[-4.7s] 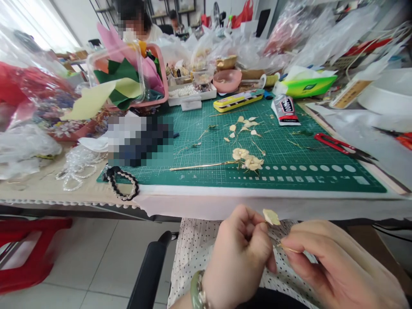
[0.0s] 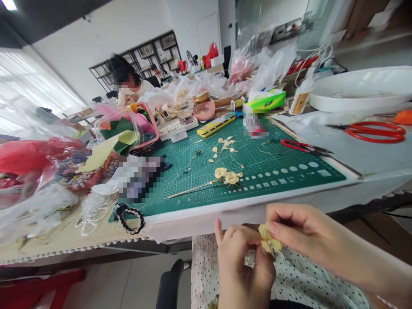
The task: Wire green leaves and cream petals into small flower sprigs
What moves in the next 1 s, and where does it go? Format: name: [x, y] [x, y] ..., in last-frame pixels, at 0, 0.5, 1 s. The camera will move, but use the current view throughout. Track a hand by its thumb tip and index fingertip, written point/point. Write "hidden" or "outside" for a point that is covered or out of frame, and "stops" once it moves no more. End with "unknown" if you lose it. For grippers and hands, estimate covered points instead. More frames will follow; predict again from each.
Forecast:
small cream flower on wire stem: [270, 239] [249, 221] [240, 226]
left hand: [259, 239]/[266, 252] [253, 225]/[249, 241] [234, 232]/[238, 245]
right hand: [258, 225]/[280, 241] [254, 230]/[243, 233] [266, 243]/[260, 247]

